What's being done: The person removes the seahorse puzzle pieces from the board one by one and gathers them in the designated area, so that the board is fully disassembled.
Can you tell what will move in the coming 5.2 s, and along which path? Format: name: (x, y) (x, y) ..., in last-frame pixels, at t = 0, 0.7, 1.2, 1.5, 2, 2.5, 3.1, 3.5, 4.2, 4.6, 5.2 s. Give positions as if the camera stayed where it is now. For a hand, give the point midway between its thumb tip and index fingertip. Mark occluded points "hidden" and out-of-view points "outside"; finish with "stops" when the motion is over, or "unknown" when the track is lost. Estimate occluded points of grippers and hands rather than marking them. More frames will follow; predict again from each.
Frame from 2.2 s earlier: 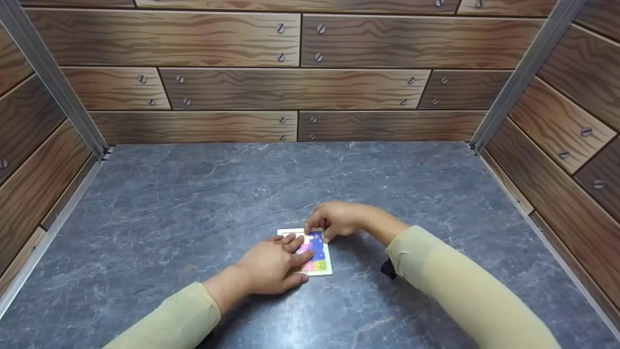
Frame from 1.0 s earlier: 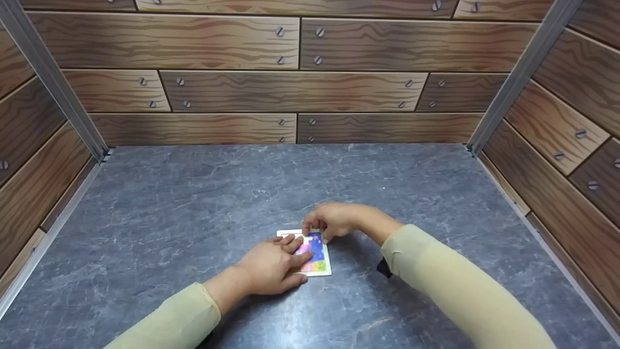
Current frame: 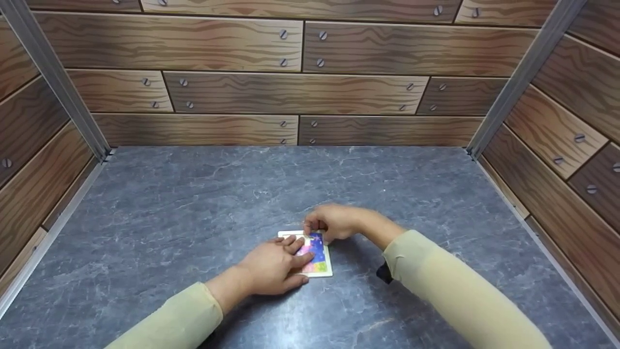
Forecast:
dark blue corner puzzle piece with dots: (317, 238) (317, 238) (316, 240) (317, 239) (317, 239) (318, 239) (321, 230) (331, 226) (352, 213) (362, 212) (371, 214)
left hand: (320, 267) (320, 267) (321, 267) (320, 267) (320, 267) (320, 267) (320, 267) (321, 267) (321, 267) (315, 264) (303, 271)
right hand: (328, 242) (325, 242) (327, 244) (327, 246) (328, 245) (329, 246) (328, 234) (338, 230) (362, 216) (372, 214) (380, 214)

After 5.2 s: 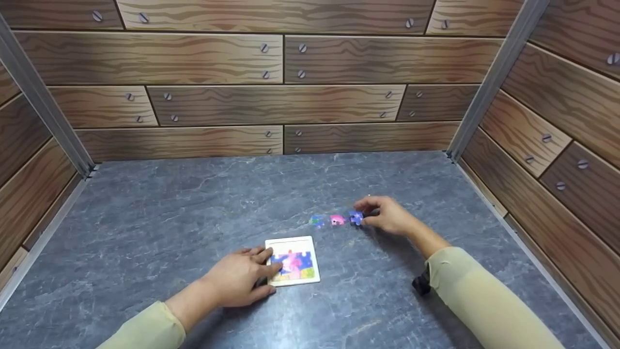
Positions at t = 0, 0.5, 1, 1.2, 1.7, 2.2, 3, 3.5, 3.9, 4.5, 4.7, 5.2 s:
right hand: (365, 218) (367, 221) (367, 222) (367, 222) (368, 220) (351, 219) (305, 241) (294, 254) (293, 260) stops

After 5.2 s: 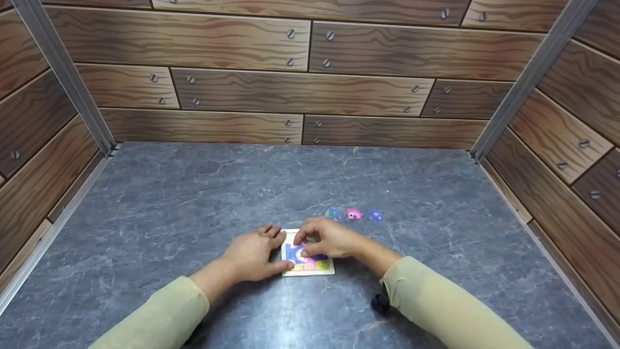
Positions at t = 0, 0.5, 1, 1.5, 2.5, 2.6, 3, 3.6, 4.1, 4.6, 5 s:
blue and white puzzle piece: (294, 253) (295, 252) (294, 251) (294, 251) (308, 246) (309, 246) (316, 242) (330, 232) (343, 227) (346, 230) (343, 237)
left hand: (299, 250) (299, 249) (299, 250) (299, 250) (300, 252) (300, 255) (304, 259) (309, 273) stops
right hand: (308, 252) (308, 253) (308, 252) (308, 250) (321, 247) (323, 246) (330, 243) (343, 235) (356, 229) (360, 234) (356, 239)

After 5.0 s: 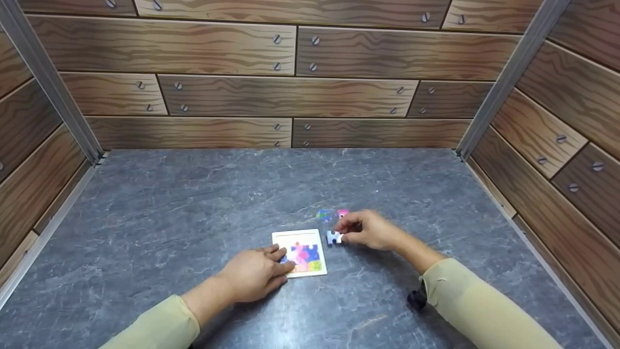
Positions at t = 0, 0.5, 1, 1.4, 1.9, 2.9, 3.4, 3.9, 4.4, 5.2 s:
right hand: (347, 239) (346, 243) (344, 232) (327, 231) (310, 246) stops

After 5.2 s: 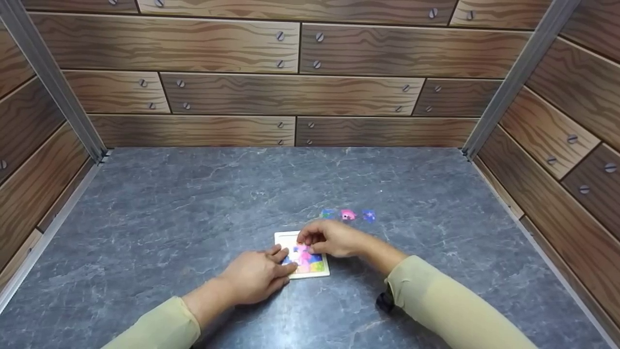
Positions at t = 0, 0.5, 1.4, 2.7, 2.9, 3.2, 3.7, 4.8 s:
pink seahorse body puzzle piece: (302, 252) (302, 251) (302, 251) (303, 251) (307, 243) (315, 238) (334, 231) (357, 236)
right hand: (314, 251) (314, 250) (314, 250) (313, 246) (315, 241) (324, 234) (345, 228) (367, 234)

